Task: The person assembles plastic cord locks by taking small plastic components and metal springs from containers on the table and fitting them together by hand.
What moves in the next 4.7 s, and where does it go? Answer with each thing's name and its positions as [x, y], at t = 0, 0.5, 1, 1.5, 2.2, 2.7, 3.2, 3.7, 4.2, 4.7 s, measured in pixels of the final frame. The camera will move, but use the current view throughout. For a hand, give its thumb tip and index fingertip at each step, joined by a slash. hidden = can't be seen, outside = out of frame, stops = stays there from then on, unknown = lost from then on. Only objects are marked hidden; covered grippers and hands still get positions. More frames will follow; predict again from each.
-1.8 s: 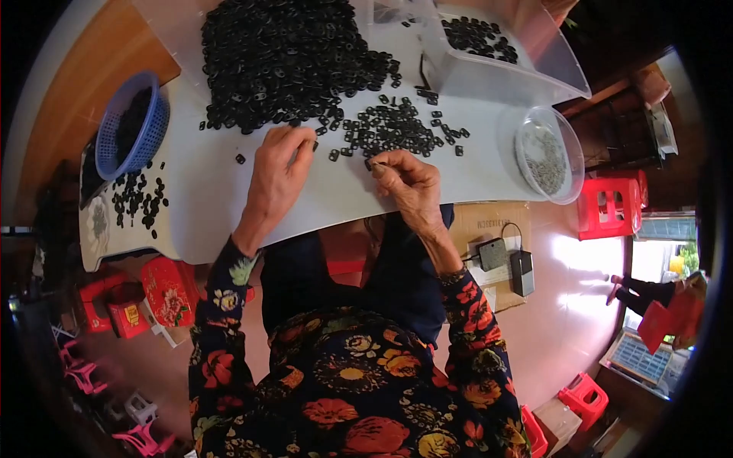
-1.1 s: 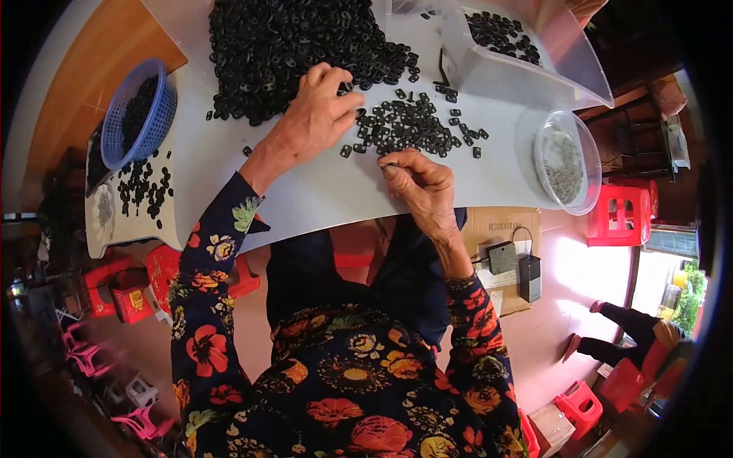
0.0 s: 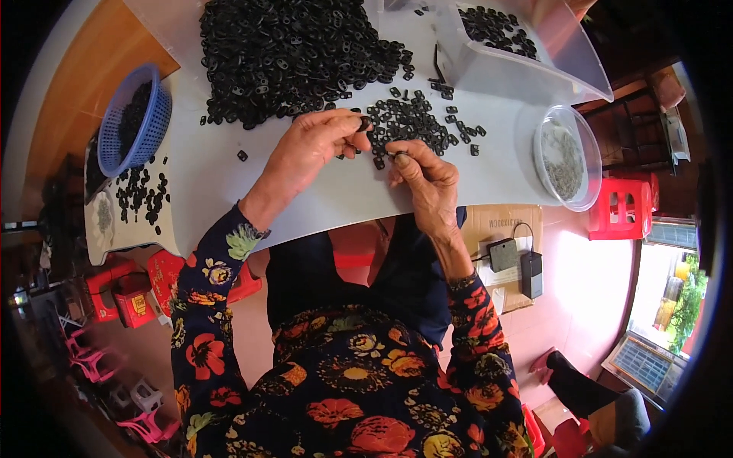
small black plastic cord lock insert: [396, 155] [402, 147] [401, 146] [394, 153] [399, 148] [403, 145] stops
black oval cord lock housing: [364, 124] [383, 147] [389, 144] [387, 147] [387, 138] [393, 134] [404, 129] hidden hidden hidden
left hand: [353, 119]/[368, 127] [370, 148]/[377, 144] [381, 152]/[386, 148] [370, 148]/[378, 137] [379, 139]/[386, 131] [385, 136]/[392, 129] [393, 126]/[400, 120] [402, 128]/[395, 134] stops
right hand: [395, 158]/[388, 150] [406, 150]/[398, 146] [401, 153]/[403, 147] [393, 162]/[398, 149] [398, 154]/[400, 150] [403, 149]/[404, 154] [411, 144]/[411, 149] stops

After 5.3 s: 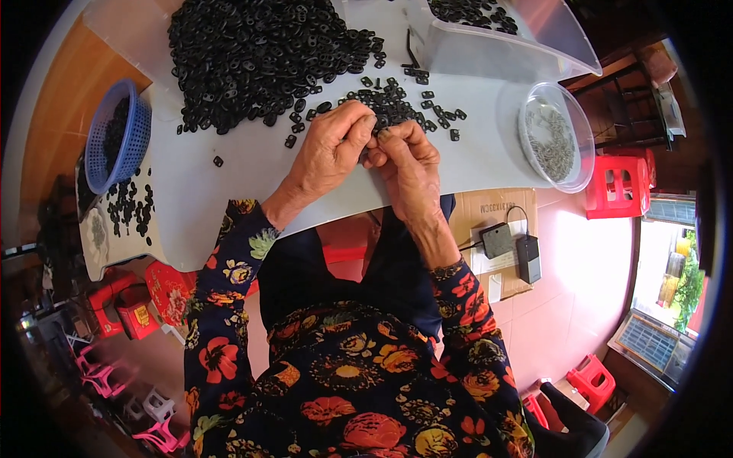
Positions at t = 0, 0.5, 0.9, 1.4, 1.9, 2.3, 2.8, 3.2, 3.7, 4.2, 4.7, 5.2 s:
small black plastic cord lock insert: [381, 131] [377, 132] [376, 135] [379, 136] [382, 139] [382, 139] [395, 124] hidden hidden hidden hidden hidden
black oval cord lock housing: hidden [372, 127] [374, 135] [378, 136] [381, 139] [382, 139] [395, 124] hidden hidden hidden hidden hidden
small black plastic cord lock insert: hidden hidden hidden hidden hidden hidden hidden hidden hidden hidden [346, 93] [361, 109]
left hand: [372, 119]/[368, 122] [366, 118]/[359, 125] [369, 126]/[359, 136] [373, 124]/[361, 139] [374, 128]/[363, 142] [374, 129]/[362, 143] [371, 121]/[373, 139] [328, 107]/[329, 99] [331, 103]/[335, 97] [331, 115]/[333, 105] [337, 110]/[335, 105] [354, 114]/[356, 115]
right hand: [386, 132]/[386, 138] [382, 138]/[383, 135] [364, 153]/[374, 123] [365, 149]/[378, 128] [368, 151]/[382, 134] [368, 147]/[380, 132] [385, 131]/[396, 119] outside [378, 76]/[379, 71] [377, 78]/[375, 74] [355, 86]/[353, 84] [371, 112]/[365, 110]

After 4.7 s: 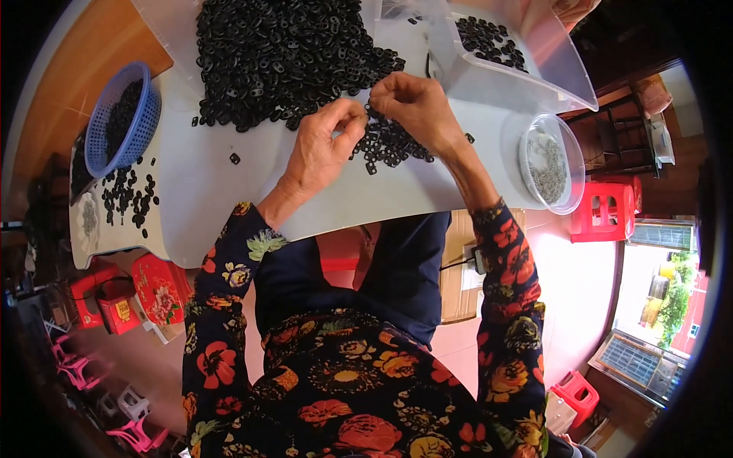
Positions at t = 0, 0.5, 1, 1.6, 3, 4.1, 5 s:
small black plastic cord lock insert: [369, 106] [382, 124] [369, 142] [374, 143] [394, 160] [396, 158] [406, 155]
left hand: [360, 122]/[359, 117] [375, 127]/[376, 128] [363, 139]/[371, 143] [368, 144]/[375, 143] [388, 167]/[387, 165] [390, 165]/[390, 167] [359, 125]/[365, 118]
right hand: [378, 101]/[376, 99] [391, 127]/[386, 125] [473, 138]/[472, 133] [537, 153]/[534, 151] [408, 161]/[411, 147] [413, 150]/[406, 155] [411, 154]/[410, 153]

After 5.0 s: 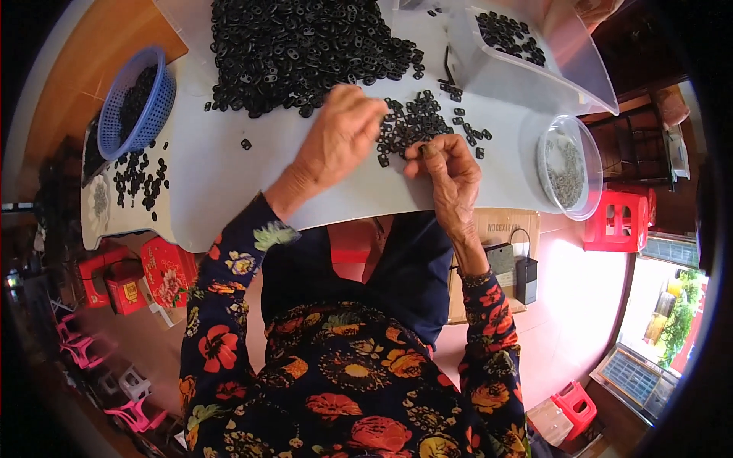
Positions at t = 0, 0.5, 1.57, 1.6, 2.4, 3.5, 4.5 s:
black oval cord lock housing: hidden [368, 101] [408, 138] [409, 136] [418, 129] [420, 137] [417, 144]
left hand: [375, 115]/[381, 108] [362, 100]/[362, 94] [403, 141]/[404, 137] [405, 139]/[406, 135] [411, 122]/[415, 120] [412, 123]/[411, 129] [413, 132]/[406, 138]
right hand: [428, 147]/[427, 146] [422, 151]/[421, 148] [420, 151]/[419, 140] [417, 152]/[417, 140] [419, 151]/[425, 133] [426, 149]/[431, 130] [410, 156]/[419, 129]

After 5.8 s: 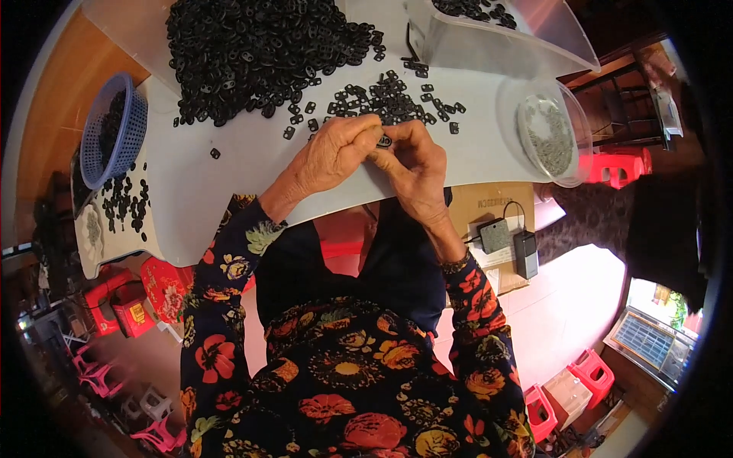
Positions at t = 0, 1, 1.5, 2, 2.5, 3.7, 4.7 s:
small black plastic cord lock insert: [385, 141] outside hidden hidden hidden hidden hidden
black oval cord lock housing: [384, 141] outside hidden hidden hidden hidden hidden
small black plastic cord lock insert: hidden hidden hidden hidden [328, 84] [327, 113] [357, 139]
left hand: [378, 132]/[363, 140] [351, 134]/[348, 163] [334, 125]/[337, 154] [344, 128]/[345, 154] [350, 130]/[348, 150] [325, 118]/[333, 116] [351, 142]/[355, 142]
right hand: [369, 152]/[383, 139] outside [350, 70]/[341, 63] [331, 84]/[331, 78] [334, 86]/[327, 76] [339, 118]/[339, 115] [365, 60]/[366, 56]

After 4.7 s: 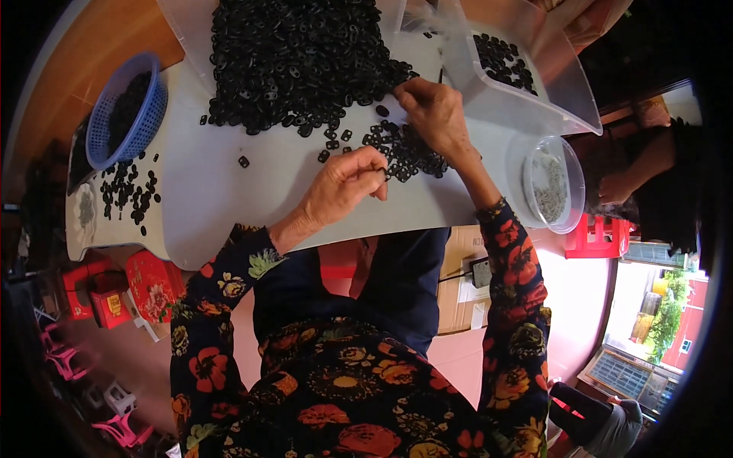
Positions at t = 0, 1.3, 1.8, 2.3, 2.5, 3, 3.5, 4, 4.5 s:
small black plastic cord lock insert: [384, 173] [399, 199] [393, 197] [388, 197] [389, 196] [389, 195] [379, 193] stops
left hand: [378, 175]/[381, 175] [391, 202]/[394, 199] [384, 199]/[390, 198] [379, 197]/[385, 197] [382, 196]/[384, 198] [381, 196]/[388, 195] [375, 190]/[378, 192] stops
right hand: [400, 98]/[400, 93] [361, 113]/[345, 104] [441, 112]/[435, 104] [444, 185]/[442, 173] [470, 177]/[472, 161] [459, 149]/[458, 143] [467, 155]/[464, 149] [537, 170]/[537, 167] [531, 170]/[535, 167]

